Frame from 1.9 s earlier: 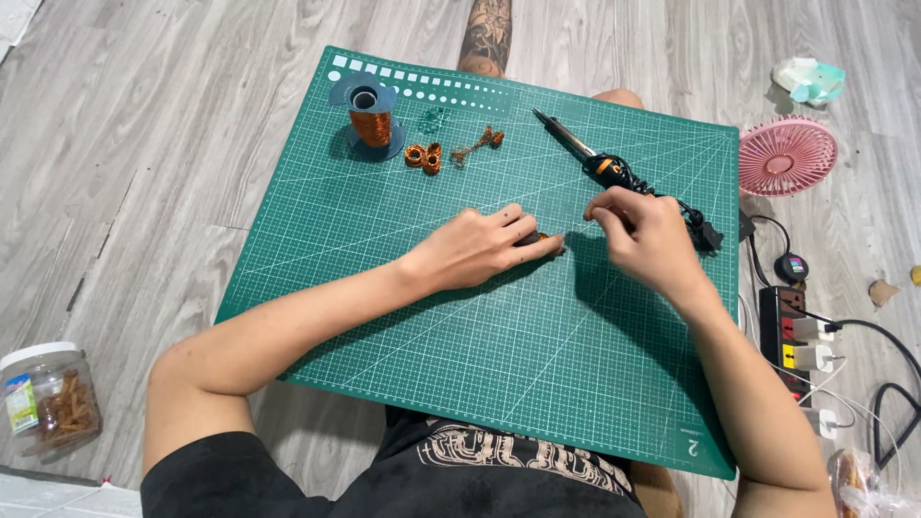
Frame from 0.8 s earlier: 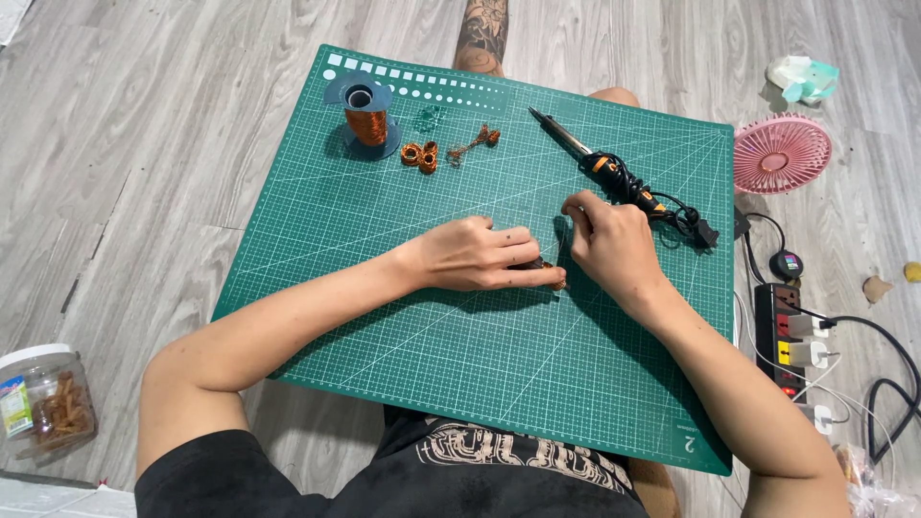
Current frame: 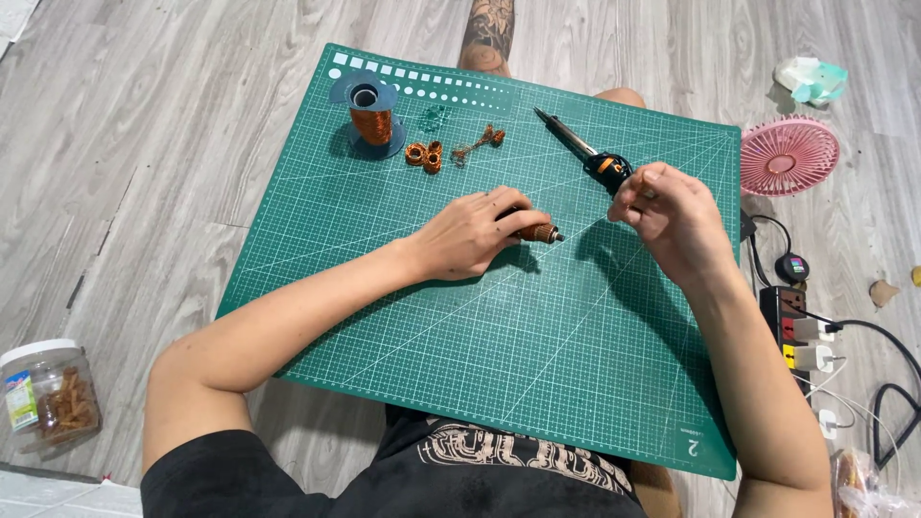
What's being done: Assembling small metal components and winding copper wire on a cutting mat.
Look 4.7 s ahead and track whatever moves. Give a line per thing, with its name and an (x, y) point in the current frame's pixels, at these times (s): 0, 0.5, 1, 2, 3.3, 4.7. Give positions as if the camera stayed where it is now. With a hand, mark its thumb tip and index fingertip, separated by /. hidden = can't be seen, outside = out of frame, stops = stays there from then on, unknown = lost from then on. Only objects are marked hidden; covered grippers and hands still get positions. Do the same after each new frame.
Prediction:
copper-wound motor armature: (521, 226) (494, 185) (491, 176) (476, 195) (488, 201) (494, 208)
left hand: (521, 246)/(546, 220) (508, 203)/(516, 166) (486, 170)/(505, 148) (519, 206)/(502, 197) (521, 222)/(513, 199) (527, 231)/(526, 208)
right hand: (653, 173)/(639, 184) (701, 153)/(685, 159) (707, 159)/(691, 167) (557, 225)/(560, 215) (557, 225)/(554, 221) (539, 242)/(542, 235)

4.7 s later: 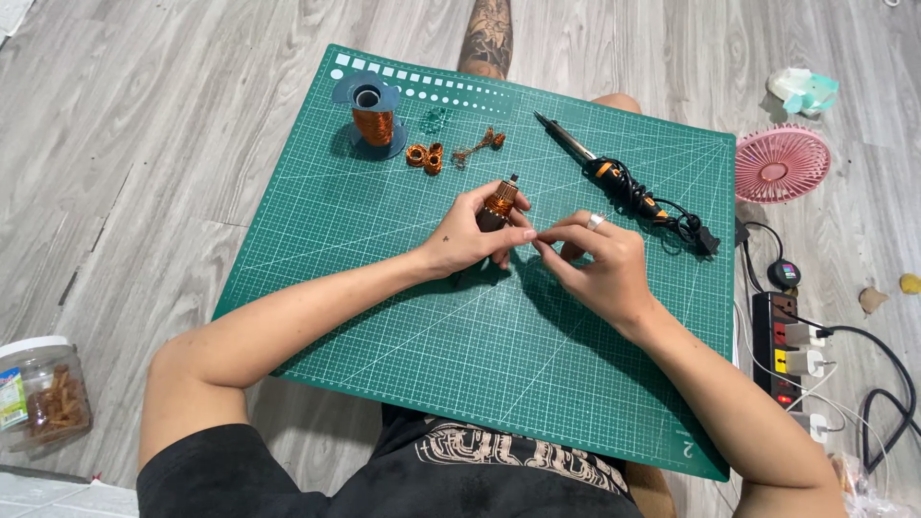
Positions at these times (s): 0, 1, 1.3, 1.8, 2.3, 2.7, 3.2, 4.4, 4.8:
copper-wound motor armature: (495, 210) (501, 219) (498, 220) (495, 210) (477, 192) (482, 194) (508, 219) (523, 269) (501, 234)
left hand: (528, 233)/(526, 210) (531, 258)/(531, 220) (531, 257)/(530, 221) (527, 224)/(524, 212) (507, 192)/(499, 194) (504, 193)/(502, 200) (532, 230)/(532, 198) (536, 290)/(544, 252) (530, 250)/(522, 216)
right hand: (539, 244)/(542, 237) (547, 245)/(544, 242) (556, 247)/(545, 218) (553, 273)/(537, 275) (576, 272)/(572, 275) (620, 237)/(619, 246) (596, 284)/(591, 287) (562, 231)/(552, 231) (570, 226)/(560, 224)

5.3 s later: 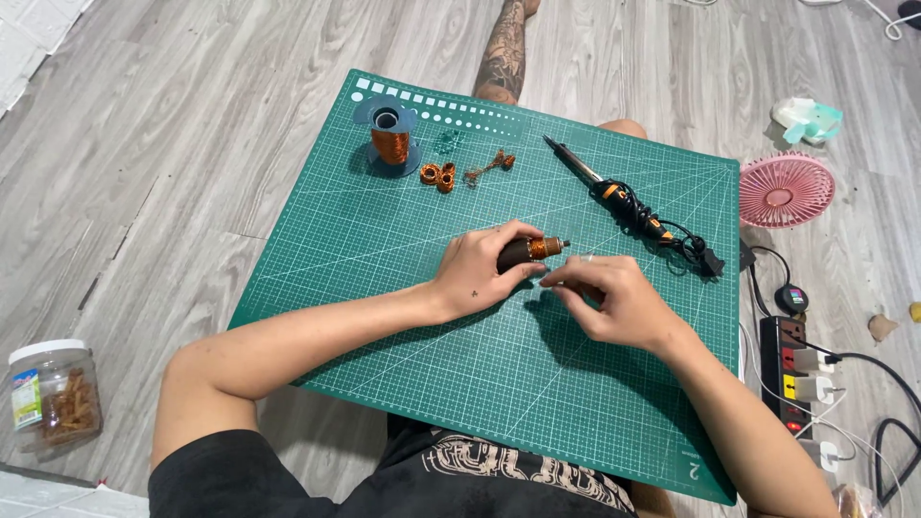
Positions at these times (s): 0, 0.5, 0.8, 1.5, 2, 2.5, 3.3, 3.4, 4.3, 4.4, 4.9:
copper-wound motor armature: (520, 253) (530, 288) (527, 294) (534, 294) (522, 270) (510, 232) (523, 260) (524, 259) (522, 285) (525, 286) (524, 255)
left hand: (543, 268)/(538, 234) (550, 301)/(547, 274) (550, 314)/(549, 276) (544, 314)/(553, 283) (550, 294)/(549, 261) (539, 243)/(528, 218) (542, 268)/(534, 250) (540, 269)/(533, 250) (543, 303)/(543, 272) (540, 306)/(552, 263) (546, 277)/(547, 244)
right hand: (561, 292)/(549, 285) (563, 272)/(561, 263) (568, 259)/(573, 249) (615, 230)/(612, 213) (604, 251)/(580, 239) (568, 280)/(552, 275) (565, 283)/(553, 279) (568, 276)/(558, 274) (573, 262)/(564, 257) (571, 263)/(562, 253) (566, 261)/(559, 251)

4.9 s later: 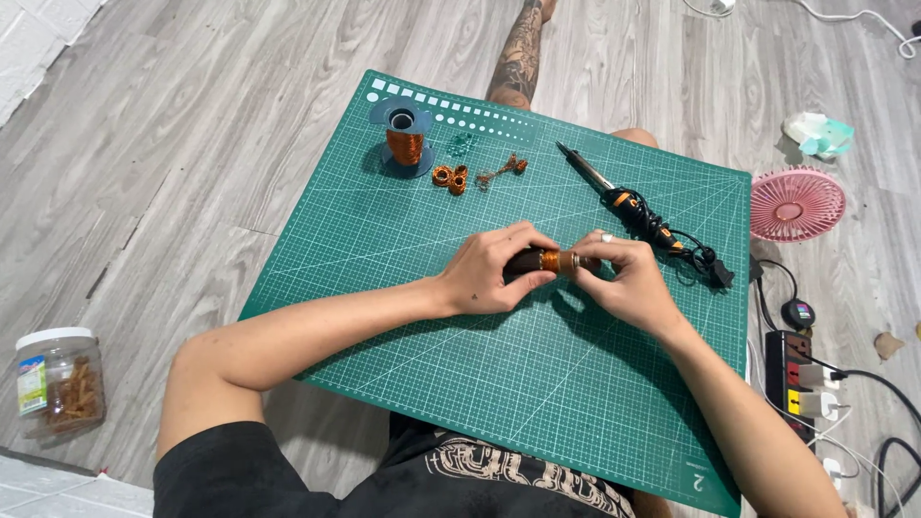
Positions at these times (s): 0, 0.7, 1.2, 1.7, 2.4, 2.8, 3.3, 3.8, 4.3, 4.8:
left hand: (552, 283)/(554, 251) (547, 255)/(551, 242) (548, 251)/(557, 248) (552, 275)/(565, 254) (549, 287)/(560, 257) (552, 279)/(557, 256) (546, 260)/(555, 248) (537, 240)/(551, 238) (536, 240)/(550, 233) (552, 272)/(555, 242)
right hand: (572, 268)/(565, 258) (561, 263)/(569, 255) (563, 264)/(569, 260) (561, 279)/(560, 268) (561, 283)/(563, 270) (570, 273)/(564, 258) (576, 265)/(574, 242) (574, 264)/(576, 231) (572, 267)/(577, 235) (584, 259)/(594, 224)

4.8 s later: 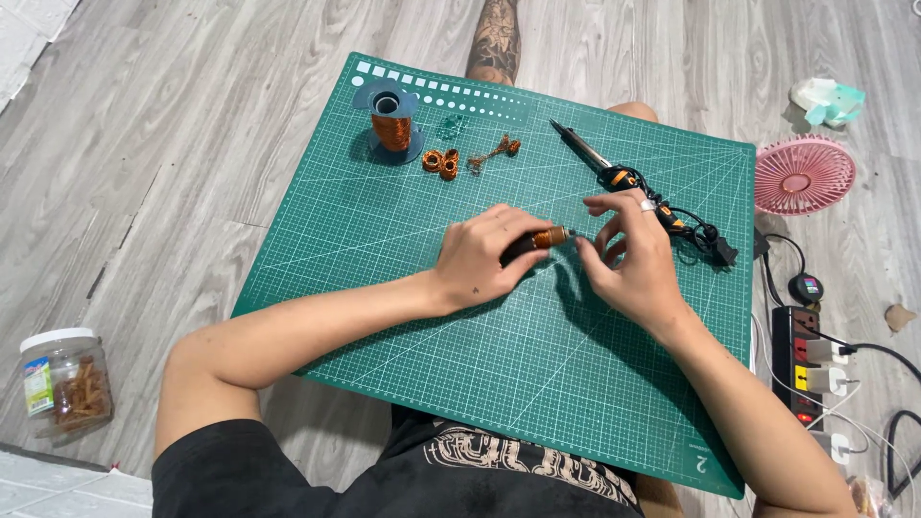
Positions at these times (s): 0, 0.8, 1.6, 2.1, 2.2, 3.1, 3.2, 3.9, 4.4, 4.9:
green gridded cutting mat: (511, 268) (511, 268) (511, 268) (511, 268) (511, 268) (535, 264) (544, 265) (508, 217) stops
left hand: (546, 257)/(548, 225) (541, 268)/(555, 235) (539, 271)/(556, 224) (500, 310)/(506, 228) (441, 290)/(433, 214) (270, 289)/(267, 272) (276, 295)/(271, 278) (298, 277)/(304, 277) (262, 331)/(267, 327) (260, 376)/(264, 369)
right hand: (579, 242)/(588, 205) (587, 242)/(588, 198) (593, 245)/(585, 205) (792, 293)/(802, 279) (772, 348)/(788, 343) (748, 380)/(754, 335) (756, 379)/(761, 336) (757, 372)/(761, 369) (731, 365)/(735, 354) (733, 364)/(740, 353)

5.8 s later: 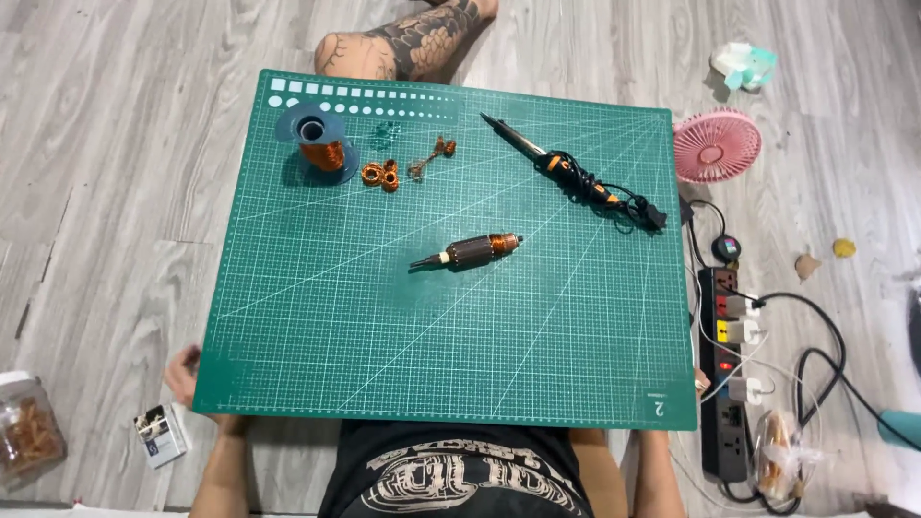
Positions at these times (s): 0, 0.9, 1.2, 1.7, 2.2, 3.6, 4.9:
copper-wound motor armature: (471, 252) (491, 260) (488, 260) (481, 242) (464, 211) (462, 216) (485, 258)
left hand: (184, 380)/(186, 373) (487, 304)/(503, 238) (495, 281)/(498, 246) (498, 261)/(501, 235) (464, 208)/(481, 203) (466, 212)/(480, 207) (505, 277)/(507, 254)
right hand: (699, 361)/(710, 352) (702, 208)/(695, 200) (550, 252)/(517, 215) (516, 263)/(512, 239) (518, 266)/(511, 258) (621, 233)/(620, 256) (517, 281)/(511, 276)

